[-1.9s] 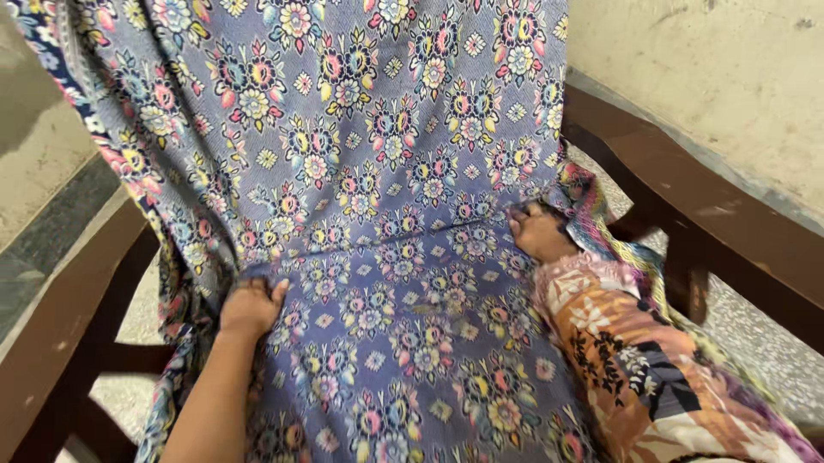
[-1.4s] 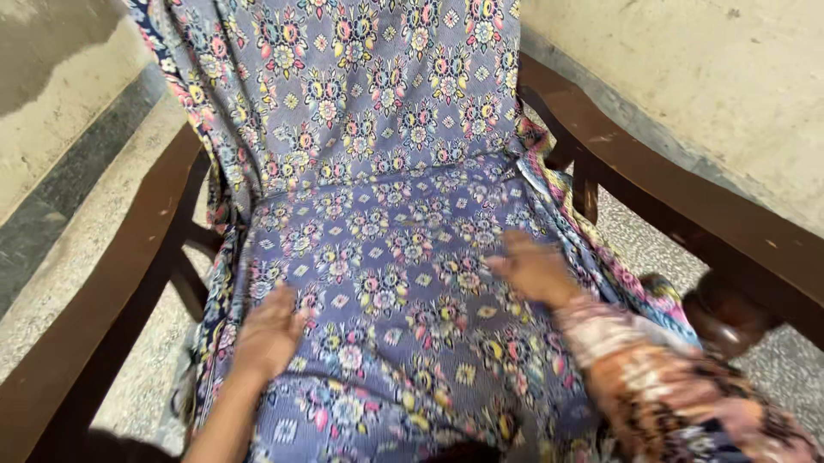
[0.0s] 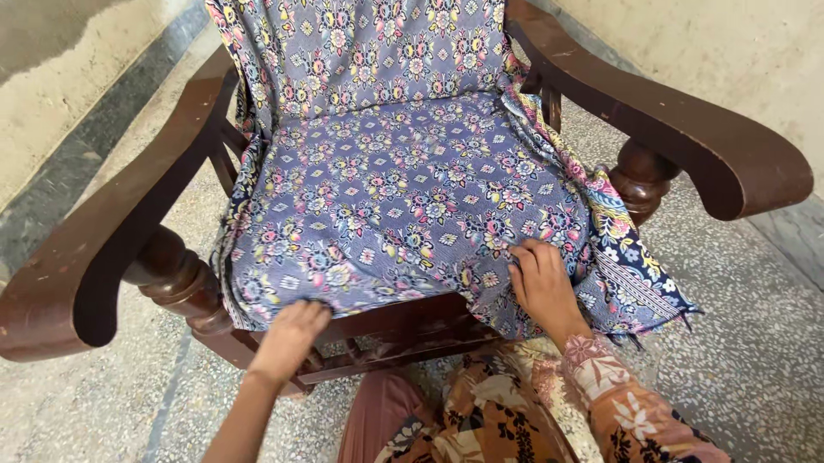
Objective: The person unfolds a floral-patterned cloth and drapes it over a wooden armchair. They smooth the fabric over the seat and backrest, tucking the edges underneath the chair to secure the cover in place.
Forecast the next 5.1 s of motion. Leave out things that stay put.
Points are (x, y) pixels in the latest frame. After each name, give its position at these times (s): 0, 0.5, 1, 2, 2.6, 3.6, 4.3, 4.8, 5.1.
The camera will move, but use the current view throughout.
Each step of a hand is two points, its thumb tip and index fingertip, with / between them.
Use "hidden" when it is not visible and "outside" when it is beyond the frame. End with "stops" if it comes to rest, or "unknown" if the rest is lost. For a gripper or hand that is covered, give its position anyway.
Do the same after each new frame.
purple floral cloth: (386, 144) (389, 139) (391, 126) (375, 123) (375, 122) (384, 124) (387, 131) stops
left hand: (307, 331)/(322, 310) (317, 318)/(316, 313) (241, 256)/(266, 255) (220, 213)/(249, 190) (223, 245)/(241, 221) (225, 291)/(258, 258) (214, 293)/(235, 282) (412, 304)/(423, 300) (467, 285)/(465, 279)
right hand: (511, 265)/(514, 248) (530, 259)/(532, 258) (560, 198)/(550, 199) (505, 173)/(488, 162) (537, 221)/(520, 204) (573, 227)/(545, 204) (571, 252)/(552, 242) (619, 286)/(634, 260) (582, 278)/(610, 246)

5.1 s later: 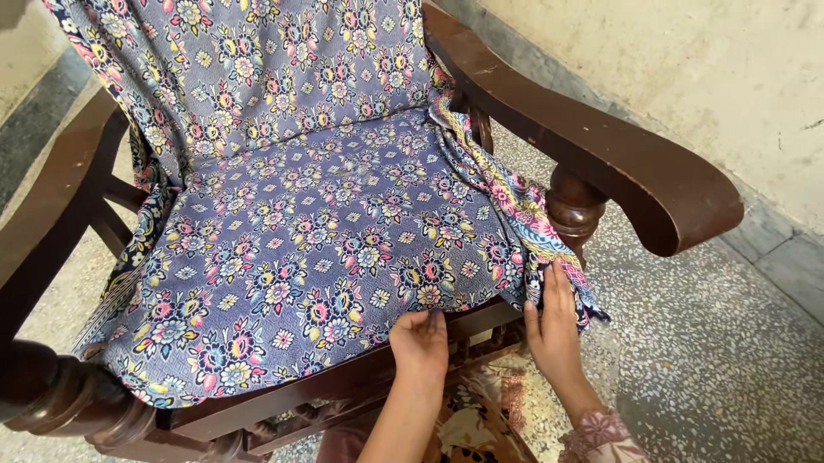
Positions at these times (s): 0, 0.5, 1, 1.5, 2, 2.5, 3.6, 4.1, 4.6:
purple floral cloth: (315, 167) (326, 147) (310, 162) (311, 165) (316, 169) (310, 165) (287, 188) (295, 172) (303, 172)
left hand: (421, 315)/(419, 308) (410, 263)/(409, 240) (397, 270)/(403, 253) (414, 307)/(418, 295) (371, 346)/(377, 330) (209, 391)/(223, 369) (166, 394)/(100, 380) (204, 320)/(188, 315) (259, 323)/(252, 315)
right hand: (529, 300)/(553, 264) (516, 238)/(536, 216) (415, 296)/(416, 277) (439, 353)/(434, 328) (434, 322)/(442, 312) (418, 303)/(425, 289) (320, 348)/(316, 345) (297, 339)/(288, 323) (305, 347)/(299, 330)

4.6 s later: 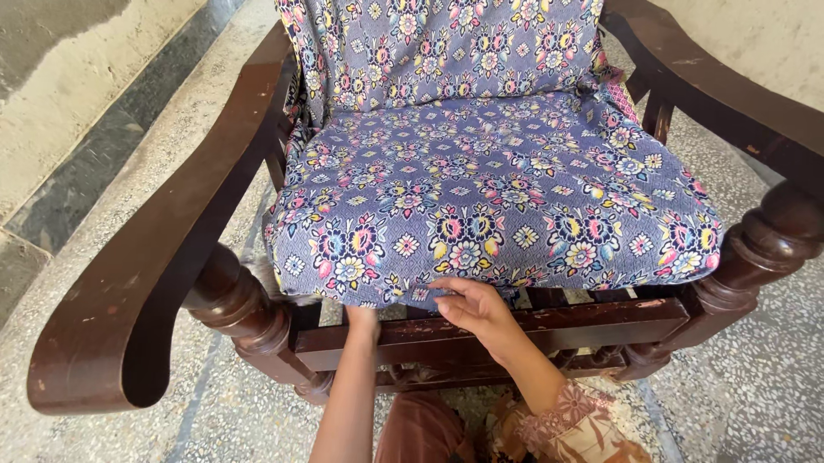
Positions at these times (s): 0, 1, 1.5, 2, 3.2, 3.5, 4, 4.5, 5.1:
purple floral cloth: (457, 129) (460, 138) (458, 138) (451, 136) (449, 133) (440, 128) (428, 114) (423, 108) (415, 111)
left hand: (369, 273)/(361, 263) (373, 297)/(402, 277) (389, 326)/(380, 326) (388, 320)/(378, 316) (375, 217)/(344, 196) (354, 192)/(319, 178) (356, 155)/(336, 159) (319, 134)/(300, 138) (317, 124)/(299, 122)
right hand: (442, 308)/(432, 289) (446, 331)/(439, 310) (413, 347)/(417, 314) (391, 333)/(400, 309) (477, 211)/(500, 180) (530, 171)/(556, 150) (523, 131)/(535, 130) (526, 100)/(549, 87) (527, 87)/(550, 81)

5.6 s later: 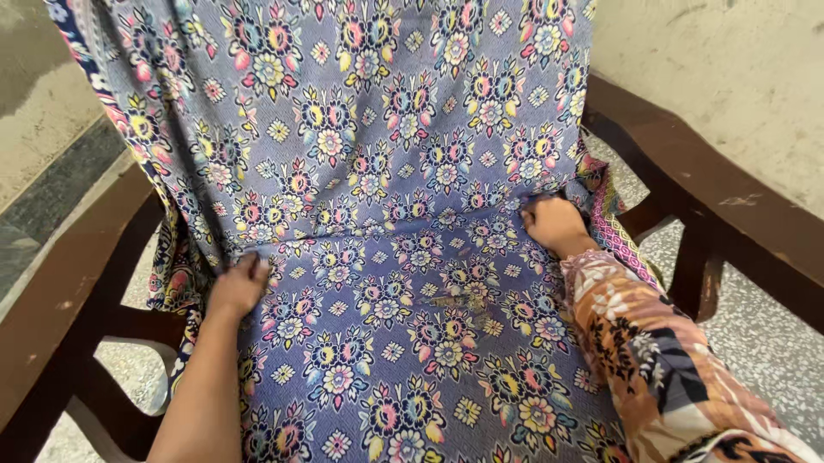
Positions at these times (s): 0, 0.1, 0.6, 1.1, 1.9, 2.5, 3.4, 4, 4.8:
purple floral cloth: (373, 231) (375, 234) (370, 230) (375, 223) (379, 221) (372, 222) (376, 221) (383, 241) (427, 312)
left hand: (260, 254)/(247, 255) (272, 262)/(256, 257) (366, 262)/(359, 241) (295, 233)/(289, 236) (298, 235)/(292, 228) (306, 223)/(296, 234) (361, 240)/(355, 227) (291, 306)/(266, 282) outside/(290, 456)
right hand: (519, 214)/(532, 218) (509, 224)/(526, 228) (410, 269)/(408, 235) (439, 223)/(435, 208) (450, 208)/(468, 200) (452, 217)/(468, 216) (384, 244)/(385, 222) (511, 252)/(533, 218) (575, 455)/(588, 388)

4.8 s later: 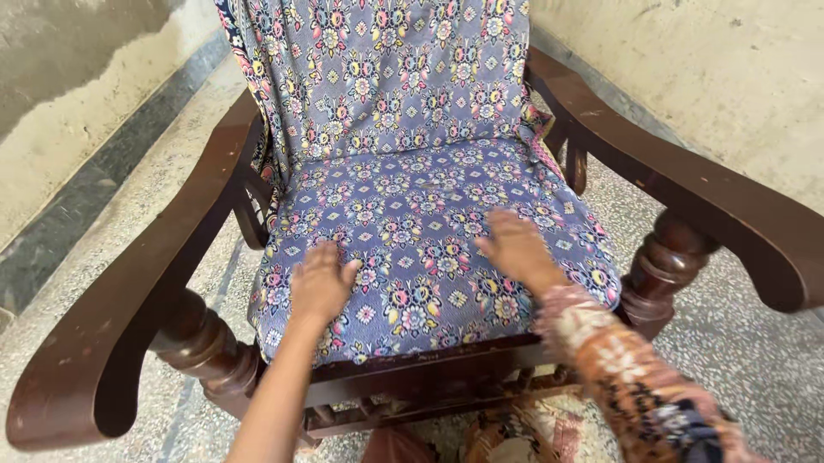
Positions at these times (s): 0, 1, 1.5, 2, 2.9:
left hand: (356, 264)/(333, 243) (286, 316)/(258, 304) (386, 278)/(374, 248) (332, 282)/(314, 260) (327, 285)/(306, 261)
right hand: (479, 242)/(493, 217) (583, 273)/(608, 252) (444, 280)/(437, 244) (520, 258)/(531, 231) (522, 256)/(533, 227)

